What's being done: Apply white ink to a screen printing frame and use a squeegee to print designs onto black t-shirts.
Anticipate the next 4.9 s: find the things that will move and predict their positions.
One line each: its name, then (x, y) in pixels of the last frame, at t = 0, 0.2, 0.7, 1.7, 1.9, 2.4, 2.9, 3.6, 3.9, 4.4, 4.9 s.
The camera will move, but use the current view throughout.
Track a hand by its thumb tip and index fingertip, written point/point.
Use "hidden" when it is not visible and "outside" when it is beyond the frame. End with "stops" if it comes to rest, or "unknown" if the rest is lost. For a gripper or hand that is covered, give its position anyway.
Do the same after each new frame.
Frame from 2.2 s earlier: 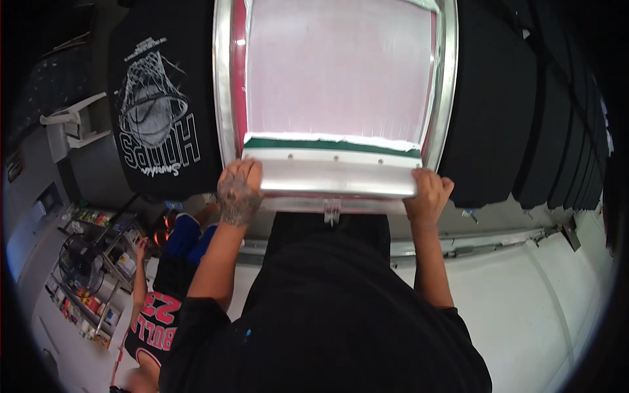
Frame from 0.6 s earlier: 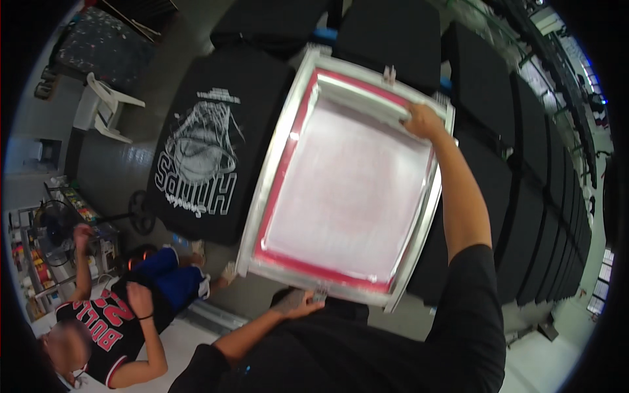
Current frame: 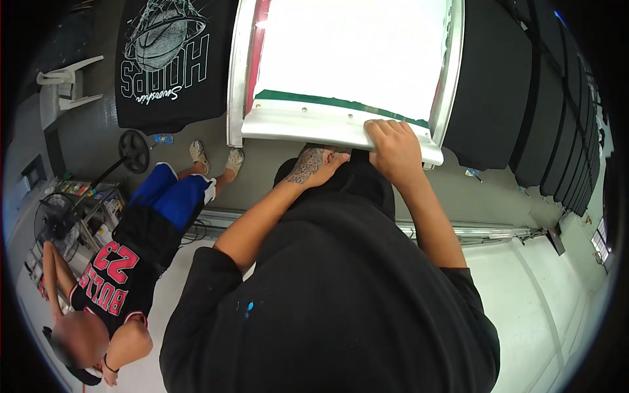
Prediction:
aluminum squeegee with green blade: (341, 122) (340, 99) outside (346, 118) (344, 122) (350, 81) outside (341, 137) (359, 44) outside outside
aluminum screen printing frame with pink mesh: (349, 44) (346, 40) (340, 54) stops
left hand: (348, 157)/(337, 160) (344, 156)/(333, 159) (323, 75)/(307, 82) (270, 118)/(258, 98) (265, 121)/(262, 105) (267, 79)/(267, 67) outside (255, 134)/(259, 124) (271, 34)/(271, 27) outside (335, 3)/outside
right hand: (380, 143)/(371, 123) (386, 120)/(376, 99) outside (425, 140)/(431, 127) (420, 143)/(422, 130) (424, 107)/(426, 100) outside (416, 152)/(416, 146) (431, 73)/(434, 63) outside outside

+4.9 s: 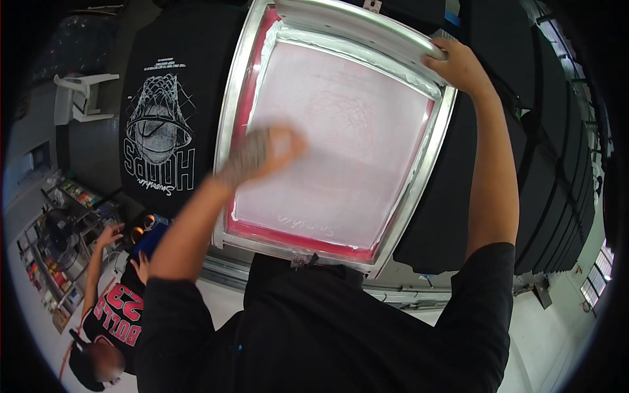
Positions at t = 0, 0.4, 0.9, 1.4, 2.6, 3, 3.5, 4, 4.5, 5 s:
aluminum squeegee with green blade: (362, 28) (353, 38) (302, 220) (374, 186) (491, 224) (496, 218) (495, 220) (496, 217) (496, 215) (501, 187)
aluminum screen printing frame with pink mesh: (334, 136) (339, 130) (329, 134) (316, 175) (440, 193) (449, 186) (446, 186) (441, 179) (441, 180) (433, 177)
left hand: (302, 149)/(297, 138) (302, 270)/(294, 267) (306, 261)/(296, 259) (255, 225)/(242, 215) (362, 238)/(350, 234) (359, 239)/(350, 236) (360, 245)/(352, 242) (359, 243)/(351, 241) (368, 236)/(354, 232) (411, 284)/(408, 276)
right hand: (426, 59)/(433, 45) (395, 55)/(396, 41) (340, 236)/(333, 226) (377, 206)/(394, 192) (495, 234)/(488, 227) stops

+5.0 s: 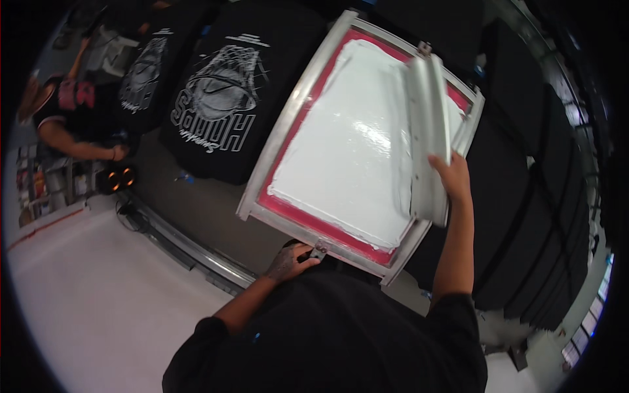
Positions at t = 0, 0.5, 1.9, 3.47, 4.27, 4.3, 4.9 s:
aluminum squeegee with green blade: (429, 140) (398, 103) (323, 240) (348, 206) (426, 69) (424, 68) (414, 83)
aluminum screen printing frame with pink mesh: (359, 145) (364, 153) (360, 159) (360, 159) (360, 159) (360, 159) (365, 157)
left hand: (315, 258)/(314, 249) (312, 260)/(311, 259) (270, 215)/(269, 205) (285, 180)/(289, 171) (377, 49)/(371, 33) (382, 47)/(378, 30) (317, 264)/(313, 260)
right hand: (432, 159)/(435, 155) (421, 125)/(418, 112) (376, 274)/(379, 266) (399, 241)/(404, 235) (468, 114)/(479, 109) (468, 114)/(478, 108) (438, 101)/(446, 92)

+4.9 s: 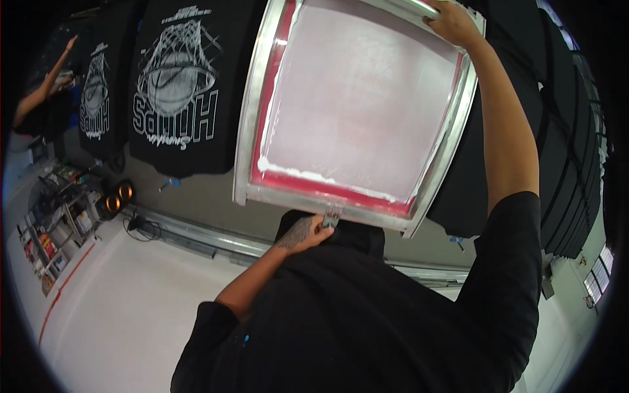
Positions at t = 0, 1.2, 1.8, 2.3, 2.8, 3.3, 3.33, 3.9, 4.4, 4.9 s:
aluminum squeegee with green blade: (393, 6) (389, 41) (372, 94) (336, 201) (336, 207) (393, 12) (400, 9) (336, 206) (367, 112) outside
left hand: (333, 231)/(327, 226) (328, 183)/(314, 185) (297, 73)/(289, 58) (269, 187)/(263, 174) (266, 188)/(265, 181) outside outside (266, 192)/(263, 183) (286, 94)/(285, 84) outside
right hand: (428, 22)/(434, 11) (426, 62)/(422, 46) (422, 124)/(420, 107) (407, 221)/(411, 210) (401, 221)/(403, 217) (459, 54)/(469, 50) (461, 53)/(471, 50) (406, 224)/(408, 214) (434, 147)/(440, 140) (470, 42)/(478, 34)

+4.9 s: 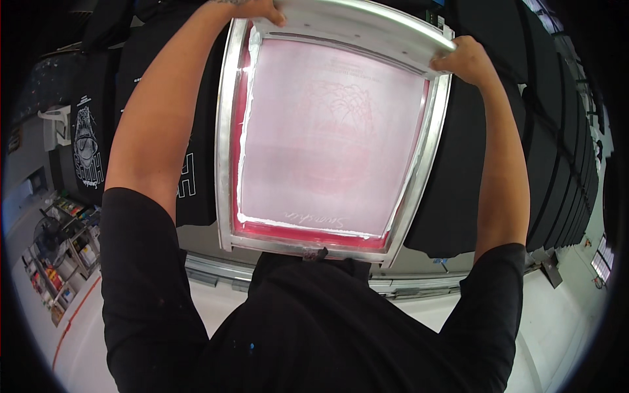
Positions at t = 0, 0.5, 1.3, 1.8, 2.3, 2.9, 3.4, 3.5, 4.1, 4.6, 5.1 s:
aluminum squeegee with green blade: (364, 28) (349, 19) (407, 46) (365, 24) (378, 35) (398, 43) (408, 44) (407, 44) (318, 218) (367, 160) (434, 175)
aluminum screen printing frame with pink mesh: (332, 133) (332, 133) (332, 133) (332, 133) (332, 133) (332, 133) (332, 139) (329, 139) (331, 136) (323, 162) (350, 152)
left hand: (283, 16)/outside (340, 203)/(452, 96) (325, 371)/(447, 284) outside/(446, 346) outside/(409, 338) outside/(315, 366) (319, 265)/(311, 261) (320, 265)/(312, 262) (320, 256)/(313, 255) (274, 234)/(266, 230) (225, 223)/(231, 234)
right hand: (438, 64)/(448, 51) (420, 42)/(434, 28) (398, 16)/(424, 16) (397, 29)/(420, 17) (400, 26)/(425, 22) (399, 22)/(426, 18) (387, 29)/(397, 8) (388, 33)/(397, 12) (354, 235)/(346, 224) (384, 202)/(399, 187) (443, 185)/(430, 182)

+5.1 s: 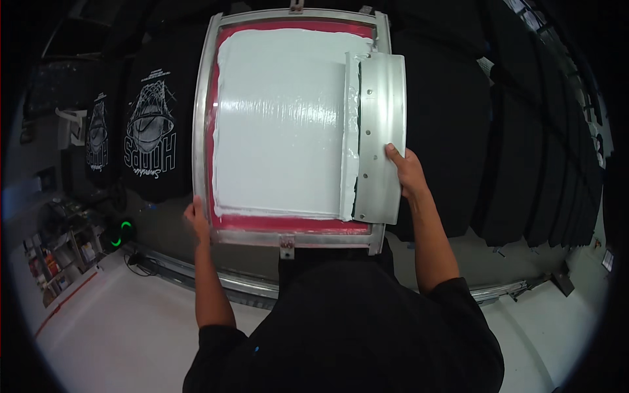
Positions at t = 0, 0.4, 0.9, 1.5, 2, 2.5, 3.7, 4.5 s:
aluminum squeegee with green blade: (379, 140) (427, 167) (445, 165) (445, 161) (441, 159) (446, 159) (395, 80) (373, 48)
aluminum screen printing frame with pink mesh: (293, 123) (348, 133) (375, 137) (373, 138) (370, 141) (375, 141) (368, 138) (368, 138)
left hand: (195, 195)/(201, 211) (242, 183)/(245, 189) (282, 180)/(280, 192) (274, 193)/(277, 201) (275, 199)/(277, 207) (278, 195)/(276, 200) (339, 251)/(335, 253) (350, 260)/(343, 261)
right hand: (387, 144)/(380, 151) (434, 176)/(426, 177) (453, 172)/(445, 173) (452, 169)/(443, 168) (447, 166)/(438, 168) (449, 166)/(442, 167) (412, 95)/(415, 87) (393, 46)/(389, 36)

